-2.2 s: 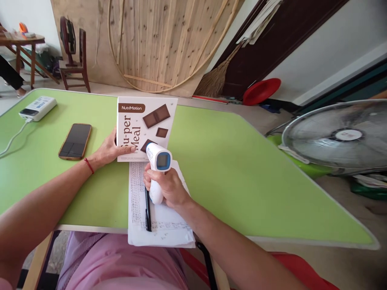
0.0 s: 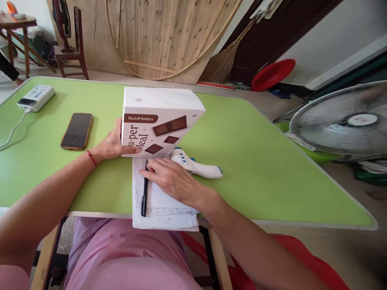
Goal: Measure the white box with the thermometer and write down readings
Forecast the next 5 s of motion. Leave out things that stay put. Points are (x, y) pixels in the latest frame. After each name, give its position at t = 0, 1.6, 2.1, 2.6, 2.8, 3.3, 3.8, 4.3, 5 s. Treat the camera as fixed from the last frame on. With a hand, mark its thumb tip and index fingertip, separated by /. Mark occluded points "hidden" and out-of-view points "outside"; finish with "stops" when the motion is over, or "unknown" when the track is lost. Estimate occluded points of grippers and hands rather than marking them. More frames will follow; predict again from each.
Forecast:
white Super Meal box: (158, 125) (166, 131) stops
black pen: (145, 190) (186, 194) (184, 194) (184, 192) (185, 192) (188, 191) (187, 191) (188, 191) (193, 188)
left hand: (141, 153)/(136, 125) (140, 163)/(141, 135) (132, 180)/(122, 162) (152, 214)/(149, 193) stops
right hand: (154, 171)/(144, 174) (155, 183)/(161, 190) (154, 183)/(160, 190) (155, 181)/(159, 189) (155, 181)/(159, 189) (157, 180)/(161, 189) (158, 181)/(161, 189) (159, 180)/(164, 189) (162, 180)/(166, 187)

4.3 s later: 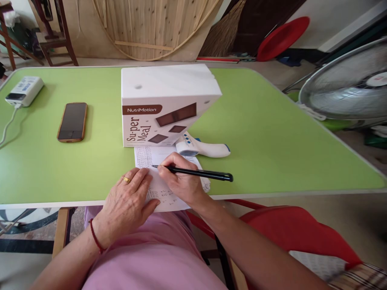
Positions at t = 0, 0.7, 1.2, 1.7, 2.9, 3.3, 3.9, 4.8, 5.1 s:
white Super Meal box: (166, 108) (166, 108) (166, 108) (166, 108) (166, 108) (162, 110) (160, 119) (154, 127) (154, 127)
white and blue infrared thermometer: (201, 147) (201, 147) (201, 147) (201, 147) (201, 147) (186, 145) (205, 173) (168, 179) (167, 180)
black pen: (193, 172) (197, 169) (195, 171) (194, 170) (175, 176) stops
left hand: (157, 199)/(151, 178) (156, 198)/(151, 177) (156, 198)/(151, 177) (156, 198)/(152, 178) (147, 191)/(143, 171) (146, 142)/(135, 113) (144, 143)/(125, 129) (144, 160)/(139, 140) (144, 158)/(140, 135)
right hand: (161, 165)/(167, 173) (165, 164)/(169, 171) (163, 166)/(168, 172) (163, 166)/(167, 171) (189, 156)/(172, 146) (188, 153)/(182, 144) (194, 188)/(172, 166) (152, 188)/(152, 188) (151, 187)/(154, 196)

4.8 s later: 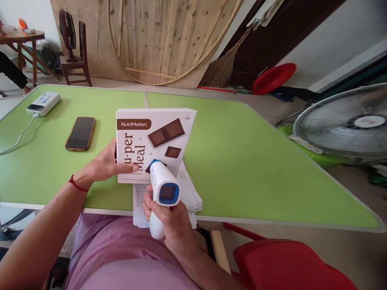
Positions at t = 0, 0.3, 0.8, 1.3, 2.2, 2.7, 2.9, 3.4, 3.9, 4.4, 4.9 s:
white Super Meal box: (152, 145) (152, 145) (153, 145) (152, 145) (153, 145) (152, 140) (151, 134) (145, 130) (145, 127) stops
white and blue infrared thermometer: (163, 193) (162, 194) (162, 194) (162, 194) (162, 192) (163, 191) (182, 182) (184, 161) (192, 163) stops
black pen: (172, 193) (172, 193) (172, 193) (172, 193) (172, 193) (172, 193) (172, 193) (172, 193) (169, 191) (194, 200) (196, 188)
left hand: (142, 172)/(140, 155) (142, 171)/(141, 150) (142, 171)/(141, 149) (142, 173)/(140, 154) (142, 172)/(140, 149) (141, 167)/(136, 146) (137, 162)/(129, 138) (132, 152)/(127, 137) (138, 199)/(138, 179) (145, 205)/(148, 193) (147, 206)/(149, 193)
right hand: (147, 200)/(147, 201) (146, 199)/(149, 208) (144, 200)/(147, 208) (146, 199)/(148, 207) (147, 197)/(146, 203) (146, 198)/(145, 201) (163, 200)/(164, 198) (184, 168)/(181, 157) (164, 179)/(160, 165) (172, 192)/(163, 168) (161, 179)/(157, 178)

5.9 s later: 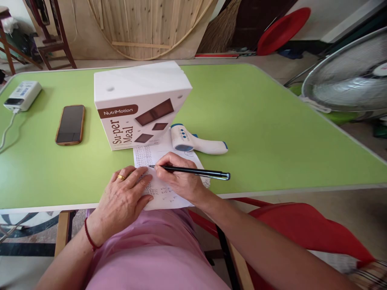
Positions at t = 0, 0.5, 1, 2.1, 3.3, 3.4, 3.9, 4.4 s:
black pen: (190, 171) (191, 170) (190, 170) (192, 170) (192, 170) (192, 170) (180, 176) (164, 167)
left hand: (151, 193)/(151, 179) (151, 192)/(151, 179) (151, 193)/(151, 179) (149, 193)/(150, 178) (148, 192)/(150, 179) (149, 192)/(150, 178) (146, 192)/(149, 181) (134, 132)/(110, 99)
right hand: (156, 166)/(160, 171) (158, 165)/(161, 171) (159, 166)/(161, 172) (159, 165)/(161, 170) (160, 165)/(163, 170) (160, 165)/(163, 171) (177, 157)/(160, 153) (190, 148)/(186, 123)

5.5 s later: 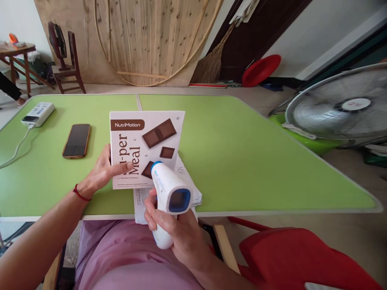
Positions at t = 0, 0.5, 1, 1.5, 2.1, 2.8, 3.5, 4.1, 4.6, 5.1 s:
white Super Meal box: (145, 148) (146, 150) (147, 151) (147, 151) (146, 151) (138, 133) (133, 130) stops
white and blue infrared thermometer: (168, 198) (161, 199) (161, 201) (160, 201) (160, 201) (182, 161) (187, 160) stops
black pen: (162, 183) (162, 183) (162, 183) (162, 183) (162, 183) (162, 183) (154, 186) (195, 179) (196, 182) (187, 183)
left hand: (134, 165)/(131, 151) (133, 170)/(133, 150) (136, 174)/(135, 157) (137, 174)/(136, 157) (134, 172)/(131, 151) (129, 156)/(116, 136) (126, 173)/(117, 159) (159, 224)/(150, 187) (157, 222)/(159, 198) (165, 225)/(157, 199)
right hand: (150, 208)/(150, 212) (141, 207)/(142, 205) (140, 212)/(144, 215) (139, 211)/(144, 216) (140, 209)/(140, 200) (184, 167)/(179, 155) (159, 171)/(153, 174) (171, 174)/(162, 173) (162, 179)/(159, 178) (158, 181)/(160, 185)

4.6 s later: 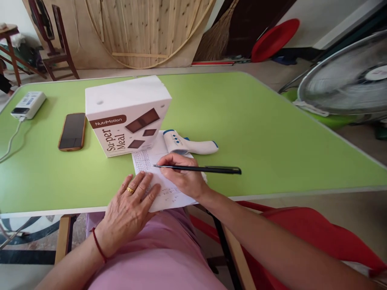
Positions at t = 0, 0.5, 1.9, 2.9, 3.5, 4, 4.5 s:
black pen: (197, 168) (187, 169) (185, 170) (186, 171) (186, 170) (187, 170) (190, 168)
left hand: (158, 210)/(159, 187) (165, 212)/(157, 188) (162, 210)/(158, 187) stops
right hand: (161, 167)/(158, 166) (157, 170)/(160, 174) (157, 171)/(159, 175) (158, 171)/(160, 175) (158, 170)/(160, 175) (158, 169)/(162, 174) (160, 168)/(164, 173)

